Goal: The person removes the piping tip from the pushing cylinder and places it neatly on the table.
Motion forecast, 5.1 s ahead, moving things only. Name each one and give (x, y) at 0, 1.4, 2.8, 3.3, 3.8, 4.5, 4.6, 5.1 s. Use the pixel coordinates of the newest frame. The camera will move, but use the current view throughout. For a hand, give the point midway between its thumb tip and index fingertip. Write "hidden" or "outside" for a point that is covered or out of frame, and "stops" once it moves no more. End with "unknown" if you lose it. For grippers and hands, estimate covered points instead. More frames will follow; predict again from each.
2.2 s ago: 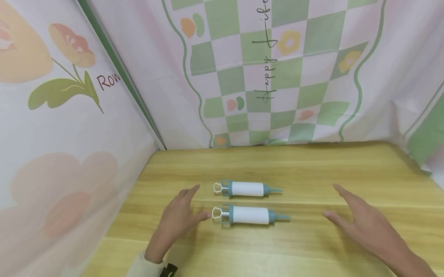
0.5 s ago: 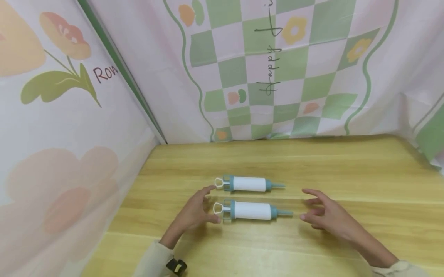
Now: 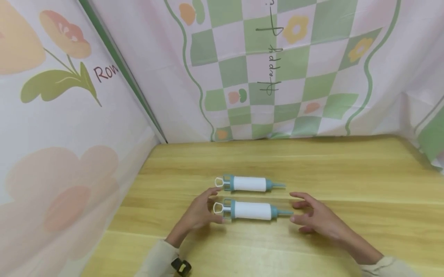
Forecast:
white and teal piping cylinder: (250, 211) (251, 208) (257, 201) (259, 198) stops
long teal piping tip: (284, 213) (283, 210) (294, 201) (297, 197) (302, 200) stops
teal screw ring: (274, 212) (273, 209) (283, 201) (286, 196) stops
left hand: (233, 204) (245, 209) (249, 200) stops
right hand: (300, 206) (283, 208) (292, 198) (297, 193) (297, 193) (297, 196) (296, 197) (297, 192)

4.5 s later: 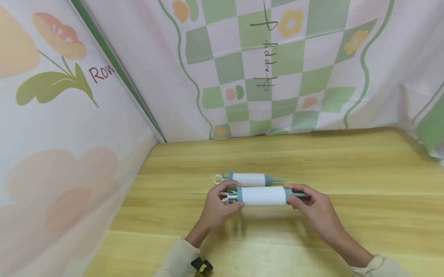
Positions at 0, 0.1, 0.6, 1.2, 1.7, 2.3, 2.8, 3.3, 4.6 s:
right hand: (296, 191) (295, 192) (295, 187) (294, 193) (296, 190) (293, 196) (296, 193) (293, 195) (291, 200)

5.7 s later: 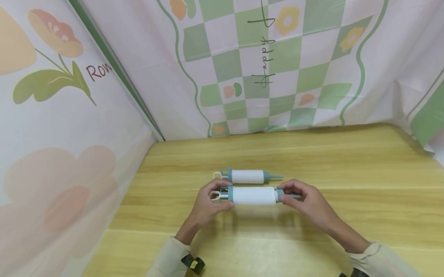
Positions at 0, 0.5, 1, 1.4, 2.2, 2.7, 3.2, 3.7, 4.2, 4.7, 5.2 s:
white and teal piping cylinder: (252, 195) (249, 193) (249, 195) (251, 197) (249, 201) (249, 200) (231, 201) stops
teal screw ring: (280, 195) (283, 193) (289, 193) (289, 194) (289, 195) (289, 196) (288, 196) (287, 196) (282, 198) (280, 199) (275, 195)
left hand: (241, 195) (239, 194) (241, 197) (242, 200) (242, 202) (242, 200) (248, 188) (264, 191) (284, 198) (289, 201) (284, 197)
right hand: (288, 193) (292, 192) (298, 192) (300, 193) (300, 195) (300, 196) (298, 195) (298, 195) (293, 196) (291, 197) (296, 198)

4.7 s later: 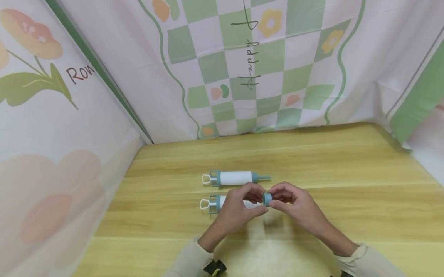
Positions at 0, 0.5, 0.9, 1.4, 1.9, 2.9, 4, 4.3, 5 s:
long teal piping tip: hidden (272, 199) (269, 199) (269, 199) (265, 200) (263, 199) (264, 196) (269, 194) (284, 193)
teal screw ring: (267, 199) (262, 195) (260, 196) (262, 199) (262, 200) (265, 199) (279, 196) (293, 196) (316, 196)
left hand: (276, 201) (270, 197) (269, 197) (270, 199) (271, 201) (272, 200) (269, 198) (274, 199) (288, 199)
right hand: (278, 197) (282, 197) (283, 200) (279, 199) (278, 200) (275, 199) (289, 196) (303, 195) (325, 195)

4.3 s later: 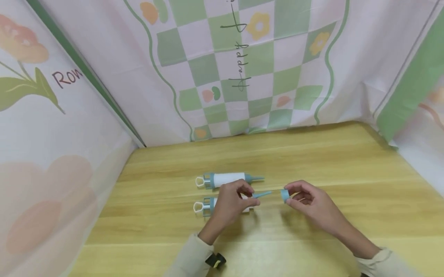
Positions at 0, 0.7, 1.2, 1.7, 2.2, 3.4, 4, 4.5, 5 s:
long teal piping tip: (262, 195) (276, 193) (285, 201) (286, 205) (285, 205) (283, 211) stops
teal screw ring: (285, 195) (307, 195) (309, 200) (307, 201) (306, 201) (304, 204) stops
left hand: (266, 199) (281, 199) (287, 206) (285, 200) (285, 203) (206, 178) (205, 177) (216, 179) (220, 181)
right hand: (295, 195) (316, 193) (314, 201) (311, 202) (310, 196) (293, 175) (290, 169) (273, 173) (260, 176)

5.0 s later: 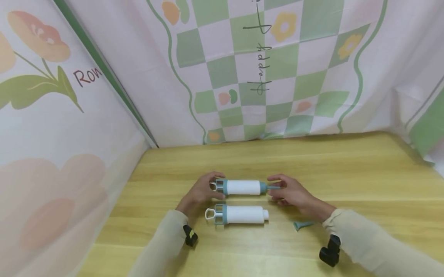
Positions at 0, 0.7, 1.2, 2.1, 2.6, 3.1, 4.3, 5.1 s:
white and teal piping cylinder: (243, 187) (244, 185) (247, 182) (256, 186) (258, 186) (260, 189) (258, 192) (257, 188)
left hand: (234, 187) (236, 186) (238, 184) (245, 186) (247, 187) (249, 189) (248, 189) (246, 189)
right hand: (277, 184) (274, 184) (278, 181) (291, 183) (297, 182) (296, 186) (295, 189) (302, 177)

